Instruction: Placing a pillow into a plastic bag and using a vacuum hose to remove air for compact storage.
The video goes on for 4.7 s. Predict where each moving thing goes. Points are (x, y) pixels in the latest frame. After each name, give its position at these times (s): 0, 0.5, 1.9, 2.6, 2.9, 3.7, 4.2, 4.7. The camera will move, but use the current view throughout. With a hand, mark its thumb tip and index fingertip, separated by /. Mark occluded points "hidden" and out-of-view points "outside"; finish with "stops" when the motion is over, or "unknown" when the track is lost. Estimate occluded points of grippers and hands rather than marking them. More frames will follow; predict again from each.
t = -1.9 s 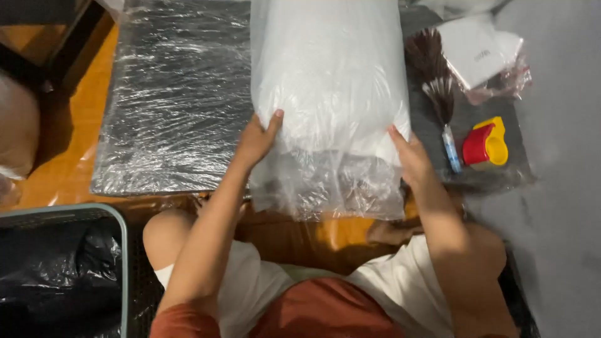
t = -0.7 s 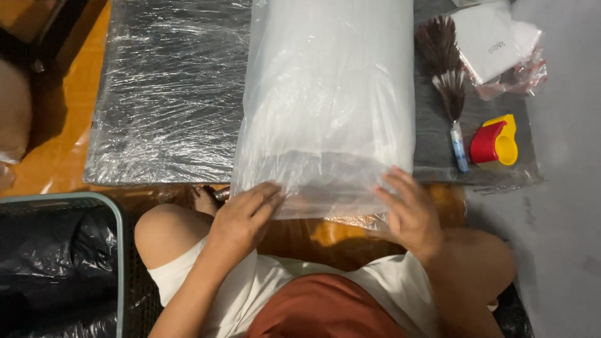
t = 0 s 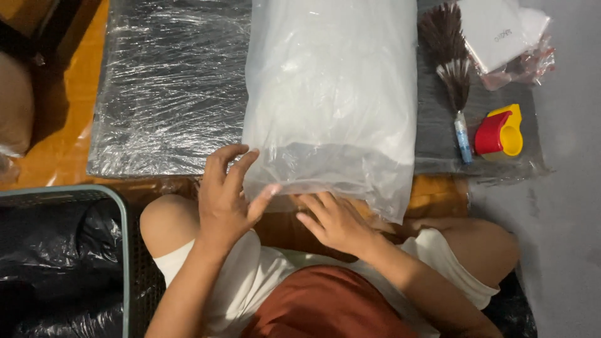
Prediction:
white pillow in a clear plastic bag: (332, 103) (330, 99) (325, 73) (335, 69) (338, 75) (333, 82) (335, 77) (333, 90)
brown feather duster with blue handle: (454, 77) (454, 77) (454, 77) (454, 77) (454, 77) (447, 79) (348, 175) (367, 49)
left hand: (279, 185)/(256, 153) (260, 214)/(260, 204) (313, 154)/(292, 158) (314, 158)/(309, 163) (310, 165)/(303, 167) (310, 171)/(306, 171) (306, 183)/(306, 182) (304, 181)/(305, 197)
right hand: (299, 216)/(298, 197) (271, 191)/(288, 162) (343, 164)/(361, 168) (324, 214)/(330, 191) (403, 149)/(408, 145) (449, 135)/(468, 130) (421, 200)/(423, 188) (416, 124)/(429, 123)

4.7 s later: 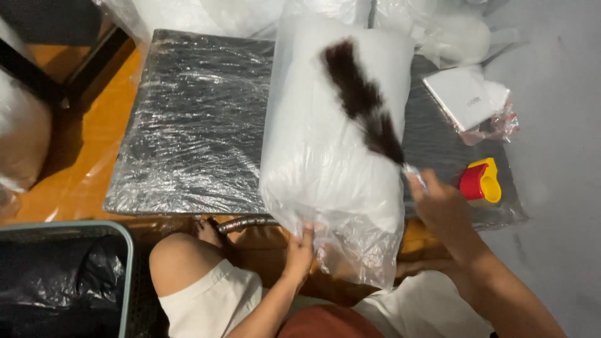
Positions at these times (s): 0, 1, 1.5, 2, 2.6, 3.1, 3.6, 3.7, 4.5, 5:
brown feather duster with blue handle: (374, 122) (364, 147) (382, 142) (420, 83) (345, 202) (433, 137) stops
left hand: (309, 227)/(309, 242) (309, 231)/(315, 236) (308, 226)/(312, 231) (307, 226)/(306, 227) (309, 228)/(308, 239) (308, 227)/(306, 229) (285, 217)/(248, 211) (284, 189)/(263, 187) (345, 269)/(332, 270) (293, 205)/(277, 179)
right hand: (414, 181)/(425, 181) (419, 199)/(429, 197) (420, 189)/(427, 191) (422, 120)/(433, 115) (408, 226)/(413, 223) (440, 186)/(444, 184) (387, 207)/(401, 188) (382, 189)/(398, 181) (346, 265)/(336, 237) (375, 228)/(374, 212)

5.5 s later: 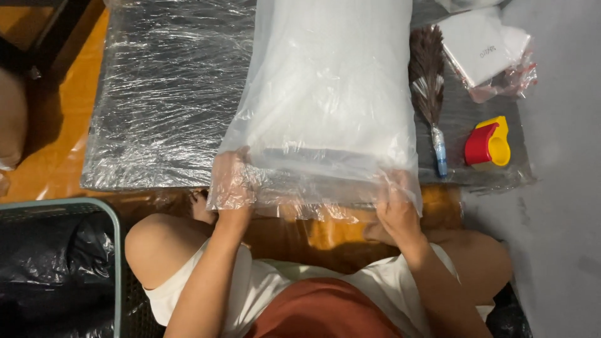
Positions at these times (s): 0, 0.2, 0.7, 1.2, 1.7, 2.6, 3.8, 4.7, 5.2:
left hand: (259, 151)/(249, 160) (262, 164)/(239, 155) (268, 168)/(239, 153) (242, 172)/(233, 167) (239, 172)/(229, 163) (232, 161)/(230, 164) (299, 184)/(307, 185) (364, 182)/(359, 180) (354, 173)/(349, 175)
right hand: (376, 182)/(381, 179) (382, 189)/(382, 179) (387, 190)/(417, 167) (396, 200)/(395, 185) (401, 186)/(403, 170) (411, 185)/(411, 175) (382, 196)/(397, 180) (383, 192)/(375, 182) (385, 184)/(394, 176)

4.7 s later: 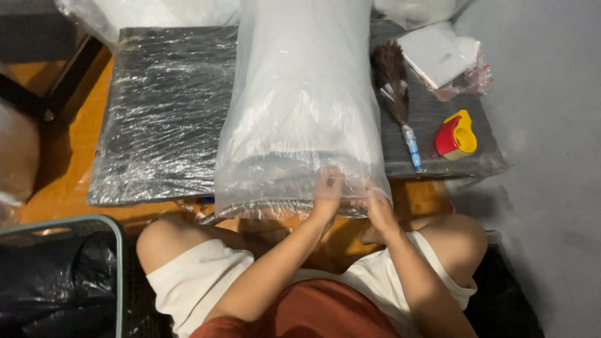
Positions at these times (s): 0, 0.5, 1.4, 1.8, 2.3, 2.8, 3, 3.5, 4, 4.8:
white pillow in a clear plastic bag: (302, 111) (308, 117) (305, 120) stops
ribbed vacuum hose with grey nozzle: (282, 206) hidden hidden hidden (384, 220) (375, 230) (366, 239) (373, 220) stops
left hand: (349, 178)/(345, 178) (340, 172)/(337, 175) (332, 176)/(318, 175) (347, 203)/(338, 198) (361, 208)/(356, 206) (352, 196)/(358, 197) (352, 197)/(357, 196) (356, 196)/(346, 194) (349, 200)/(348, 197) (357, 189)/(351, 185)
right hand: (370, 189)/(363, 182) (372, 182)/(381, 175) (362, 205)/(365, 205) (406, 206)/(402, 199) (386, 192)/(389, 196) (382, 242)/(375, 230) (364, 265)/(368, 238) (368, 215)/(370, 210) (363, 200)/(366, 200) (372, 201)/(374, 188)

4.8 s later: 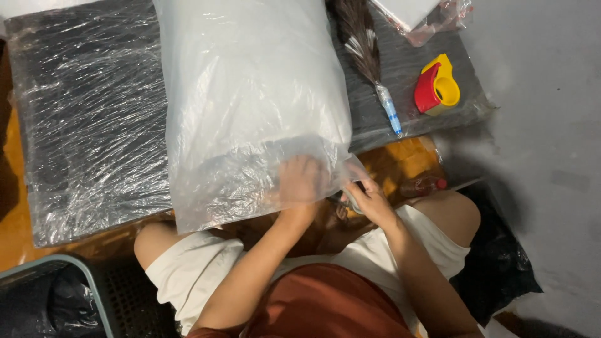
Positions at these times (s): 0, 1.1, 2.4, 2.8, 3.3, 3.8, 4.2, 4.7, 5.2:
ribbed vacuum hose with grey nozzle: (352, 199) (353, 207) (346, 218) (347, 221) (340, 220) (342, 210) (346, 213) (349, 203) (347, 205)
left hand: (328, 174)/(320, 171) (345, 197)/(333, 190) (329, 165)/(324, 173) (333, 170)/(326, 176) (333, 159)/(325, 161) (325, 152)/(321, 158) (330, 158)/(329, 161) (323, 150)/(320, 152) (297, 134)/(293, 139)
right hand: (347, 182)/(347, 165) (348, 183)/(349, 166) (348, 187)/(346, 192) (346, 183)/(351, 176) (339, 184)/(346, 175) (399, 154)/(385, 153) (326, 147)/(344, 151) (339, 162)/(336, 158) (329, 165)/(329, 151)

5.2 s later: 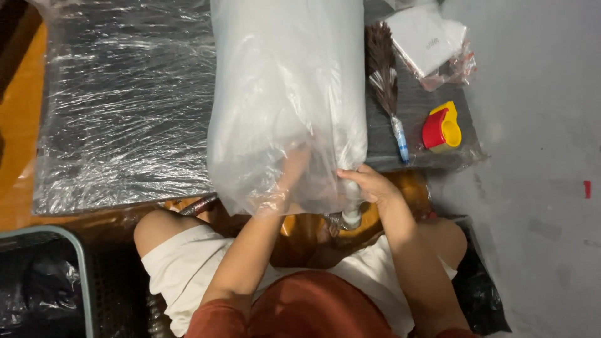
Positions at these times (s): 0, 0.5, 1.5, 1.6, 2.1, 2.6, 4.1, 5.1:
ribbed vacuum hose with grey nozzle: (350, 216) (350, 216) (347, 212) (347, 214) (347, 216) (346, 216) (336, 218) (330, 220)
left hand: (313, 143)/(306, 147) (240, 175)/(254, 185) (264, 183)/(249, 177) (280, 209)/(271, 200) (291, 206)/(233, 175) (215, 185)/(224, 185) (265, 178)/(262, 186) (292, 190)/(287, 189)
right hand: (341, 175)/(340, 163) (342, 177)/(341, 164) (337, 174)/(338, 162) (335, 174)/(337, 163) (335, 174)/(338, 166) (336, 172)/(340, 166) (312, 183)/(329, 164) (308, 188)/(322, 168)

